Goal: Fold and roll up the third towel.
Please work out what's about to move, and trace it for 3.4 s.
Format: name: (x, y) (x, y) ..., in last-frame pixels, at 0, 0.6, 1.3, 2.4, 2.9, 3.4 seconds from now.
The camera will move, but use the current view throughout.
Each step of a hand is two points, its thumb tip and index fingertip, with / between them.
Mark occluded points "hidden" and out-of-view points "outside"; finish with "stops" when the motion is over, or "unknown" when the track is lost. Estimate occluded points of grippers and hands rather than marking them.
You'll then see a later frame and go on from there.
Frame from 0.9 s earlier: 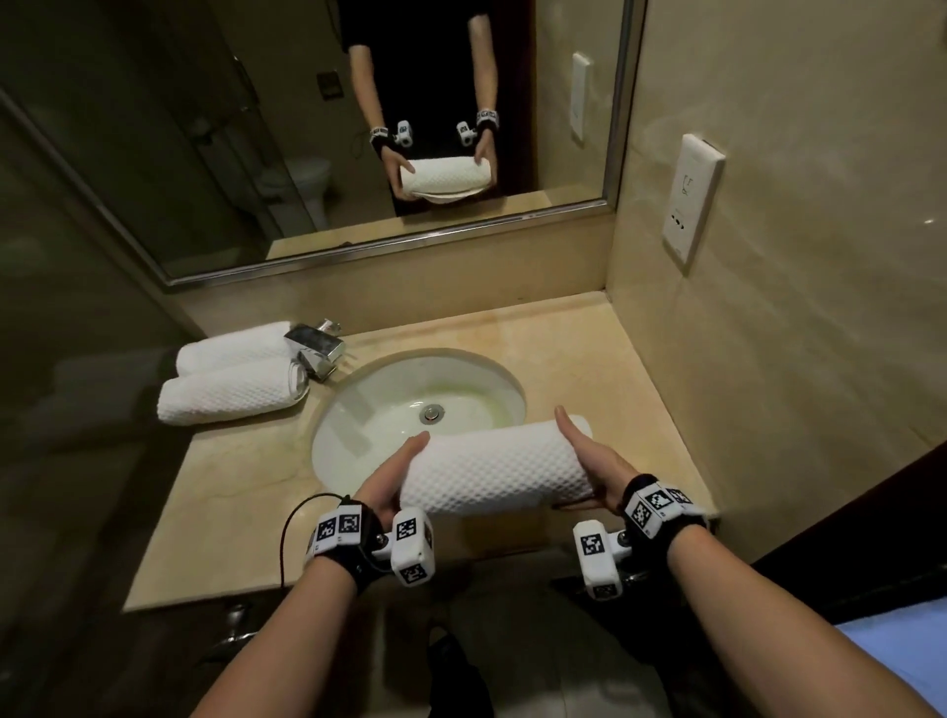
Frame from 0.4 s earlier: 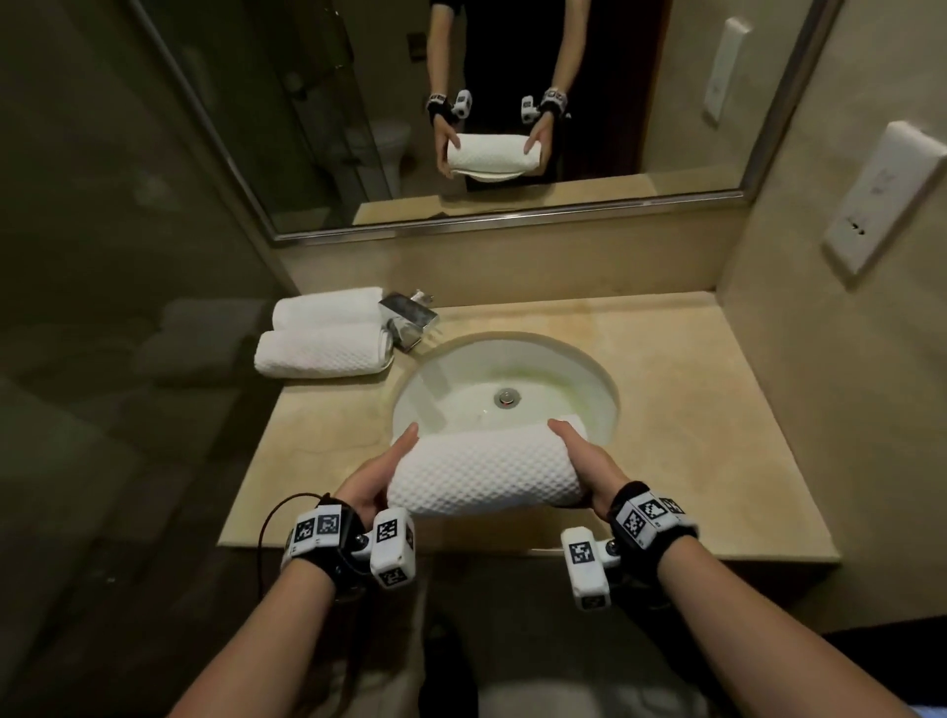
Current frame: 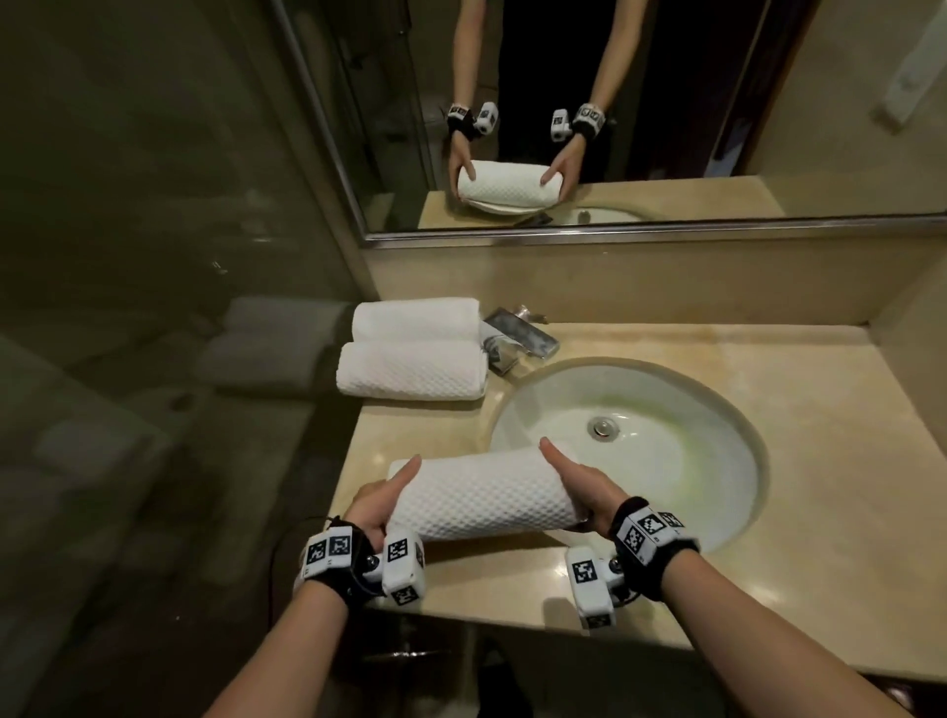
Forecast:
rolled white textured towel: (482, 494) (406, 425) (407, 419) (406, 395) (402, 383) (395, 384)
left hand: (433, 465)/(431, 489) (362, 388)/(358, 415) (366, 404)/(368, 433) (362, 383)/(369, 409) (359, 368)/(367, 394) (368, 370)/(371, 391)
right hand: (541, 443)/(545, 478) (461, 398)/(476, 425) (459, 409)/(472, 433) (454, 383)/(460, 413) (443, 367)/(453, 395) (437, 374)/(445, 403)

